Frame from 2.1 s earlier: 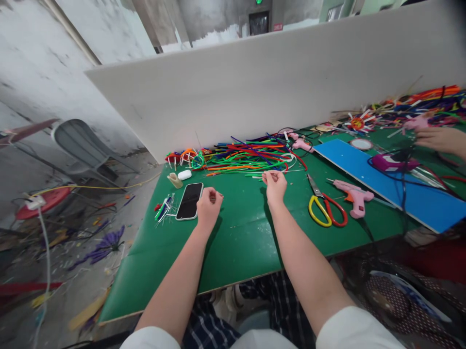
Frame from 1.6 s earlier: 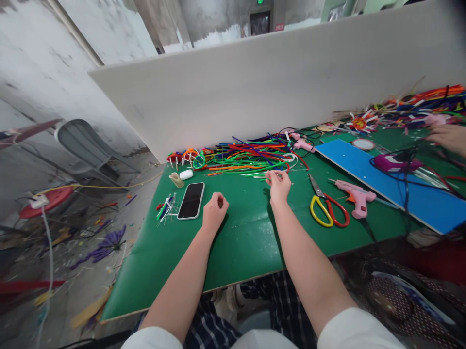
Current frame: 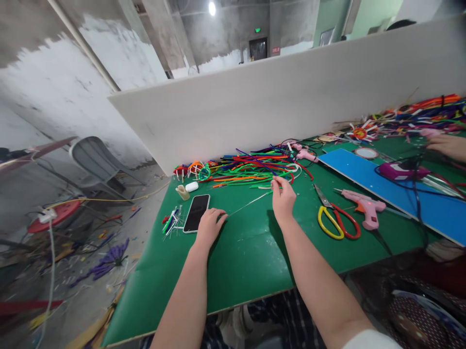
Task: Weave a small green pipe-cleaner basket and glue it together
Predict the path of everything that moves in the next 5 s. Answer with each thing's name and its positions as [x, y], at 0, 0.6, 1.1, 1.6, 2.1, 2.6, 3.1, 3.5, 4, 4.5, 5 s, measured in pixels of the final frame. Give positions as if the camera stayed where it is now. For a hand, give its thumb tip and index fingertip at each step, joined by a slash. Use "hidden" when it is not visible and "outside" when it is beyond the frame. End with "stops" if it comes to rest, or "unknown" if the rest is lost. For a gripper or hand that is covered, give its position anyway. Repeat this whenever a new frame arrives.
scissors with yellow and red handles: [331, 211] [331, 211] [331, 211] [331, 211] [331, 211] [331, 211] [331, 211] [331, 211] [331, 211] [329, 218] [335, 220]
bunch of thin silver wires: hidden [243, 202] [242, 207] [246, 214] [253, 200] [252, 196] [251, 198] [245, 207] [227, 222] [234, 230] [237, 234]
left hand: [227, 216]/[227, 216] [243, 217]/[244, 213] [244, 218]/[244, 216] [247, 223]/[248, 220] [249, 225]/[250, 222] [247, 223]/[249, 221] [246, 219]/[248, 218] [245, 219]/[246, 218] [227, 235]/[229, 230] [230, 244]/[234, 238] [233, 248]/[237, 243]
right hand: [274, 182]/[272, 178] [243, 201]/[243, 200] [243, 201]/[242, 200] [247, 196]/[247, 195] [255, 190]/[251, 188] [251, 194]/[247, 192] [252, 192]/[248, 192] [246, 195]/[242, 195] [308, 213]/[307, 206] [333, 223]/[334, 208] [330, 217]/[346, 219]

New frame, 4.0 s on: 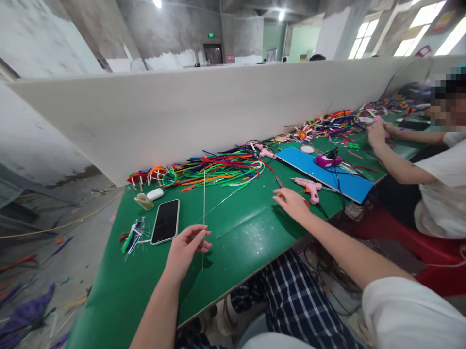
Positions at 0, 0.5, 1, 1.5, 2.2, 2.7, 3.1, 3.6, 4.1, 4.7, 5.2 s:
scissors with yellow and red handles: [282, 188] [287, 200] [291, 201] [293, 203] [273, 246] [269, 252] [234, 286] [235, 287] [235, 283] [237, 276] [236, 272]
bunch of thin silver wires: [204, 219] [212, 226] [215, 229] [216, 231] [213, 230] [212, 235] [212, 234] [223, 245] stops
left hand: [206, 231]/[206, 228] [210, 238]/[213, 234] [214, 241]/[216, 237] [215, 243]/[217, 239] [211, 242]/[214, 238] [212, 243]/[215, 241] [209, 249]/[214, 245] [220, 260]/[223, 257] [225, 261]/[228, 258] [225, 259]/[228, 257] [224, 257]/[229, 248]
right hand: [273, 199]/[272, 194] [292, 204]/[291, 193] [289, 200]/[300, 200] [285, 205]/[300, 207] [294, 226]/[281, 244] [281, 234]/[283, 251] [255, 277]/[264, 266] [252, 278]/[267, 274] [251, 271]/[270, 274] [250, 265]/[269, 268] [248, 263]/[268, 268]

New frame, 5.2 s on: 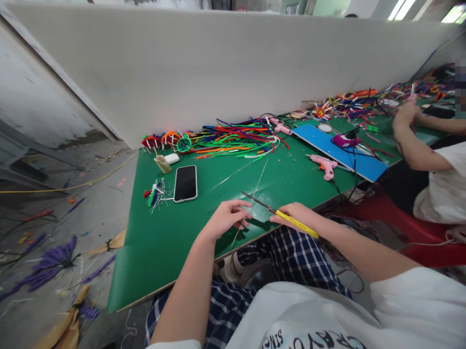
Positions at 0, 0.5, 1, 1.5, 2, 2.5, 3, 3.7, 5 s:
scissors with yellow and red handles: [280, 213] [278, 213] [279, 213] [279, 213] [280, 213] [278, 212] [274, 207] [269, 201] [266, 203]
bunch of thin silver wires: [250, 204] [250, 204] [251, 204] [251, 204] [250, 204] [250, 203] [247, 200] [242, 203] [240, 206]
left hand: [250, 212]/[252, 207] [249, 212]/[251, 202] [249, 213]/[252, 203] [249, 214]/[252, 204] [249, 216]/[253, 203] [248, 214]/[251, 203] [246, 213]/[248, 201] [243, 208]/[243, 200] [242, 209]/[242, 201]
right hand: [270, 219]/[286, 225] [273, 222]/[280, 222] [273, 223]/[280, 223] [276, 223]/[281, 223] [271, 219]/[283, 223] [270, 218]/[284, 223] [268, 213]/[281, 219] [262, 208]/[278, 214] [261, 208]/[277, 217]

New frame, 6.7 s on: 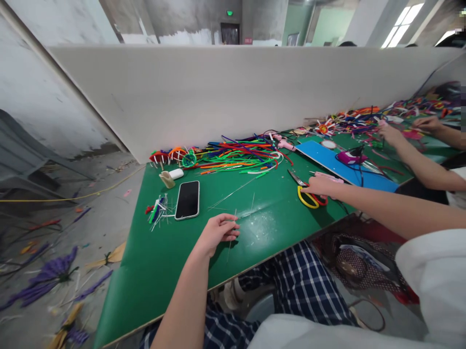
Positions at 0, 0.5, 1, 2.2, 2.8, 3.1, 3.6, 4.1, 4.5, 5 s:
bunch of thin silver wires: [233, 229] [219, 227] [216, 228] [201, 225] [203, 224] [204, 224] [201, 222] [214, 214] [218, 212] [218, 211]
short thin silver wire: [253, 202] [253, 199] [248, 206] hidden hidden hidden [220, 205] [217, 194] [217, 195] [218, 191]
short thin silver wire: [221, 207] [221, 207] [221, 207] [221, 207] [215, 207] [215, 208] [220, 204] [220, 195] stops
left hand: [238, 222]/[237, 220] [224, 216]/[223, 213] [220, 215]/[219, 213] [204, 213]/[203, 210] [206, 213]/[206, 210] [207, 214]/[207, 210] [202, 211]/[202, 208] [217, 207]/[217, 204] [221, 207]/[220, 203] [220, 205]/[219, 201]
right hand: [301, 189]/[313, 191] [265, 206]/[257, 205] [254, 208]/[255, 210] [224, 210]/[226, 209] [224, 214]/[222, 210] [224, 216]/[222, 211] [228, 212]/[228, 210] [221, 201]/[222, 202] [222, 203]/[223, 203] [221, 195]/[219, 195]

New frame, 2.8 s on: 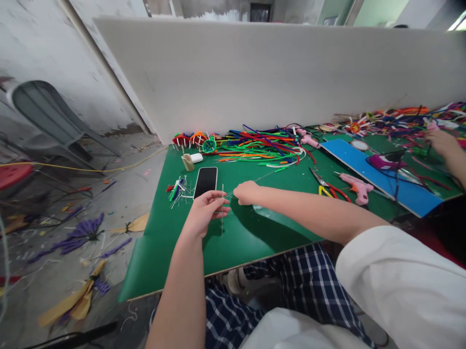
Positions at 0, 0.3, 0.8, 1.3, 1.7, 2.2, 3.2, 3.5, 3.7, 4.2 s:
bunch of thin silver wires: [222, 208] [223, 209] [221, 206] [233, 201] [237, 199] [237, 198] [238, 191] stops
short thin silver wire: hidden hidden [240, 192] [241, 180] [240, 182] [241, 178] hidden hidden hidden hidden
short thin silver wire: [232, 195] [231, 195] [237, 193] [240, 183] [240, 185] [241, 181] hidden hidden hidden hidden
left hand: [227, 198]/[226, 196] [228, 199]/[227, 196] [224, 195]/[222, 193] [237, 194]/[236, 192] [240, 194]/[239, 191] [240, 193]/[239, 189] [242, 194]/[242, 190] [241, 194]/[240, 190] [240, 194]/[240, 190] [239, 196]/[240, 194]
right hand: [240, 202]/[238, 198] [240, 204]/[238, 199] [245, 201]/[245, 199] [241, 189]/[242, 190] [241, 191]/[242, 191] [242, 182]/[239, 183] [244, 185]/[240, 176] [242, 186]/[238, 183] [242, 187]/[237, 183] [239, 190]/[234, 179]

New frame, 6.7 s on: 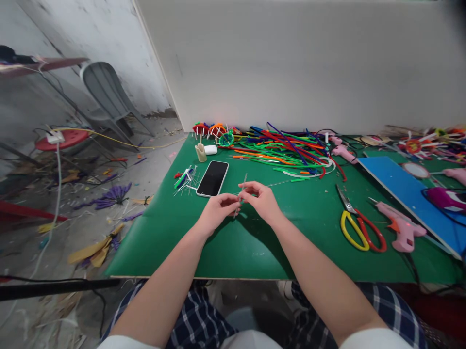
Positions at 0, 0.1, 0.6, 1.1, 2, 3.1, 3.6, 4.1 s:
right hand: [242, 194]/[239, 187] [241, 194]/[239, 187] [243, 194]/[249, 169] [242, 194]/[244, 174] [242, 191]/[240, 186] [244, 190]/[240, 184] [247, 187]/[244, 181] [248, 189]/[242, 186]

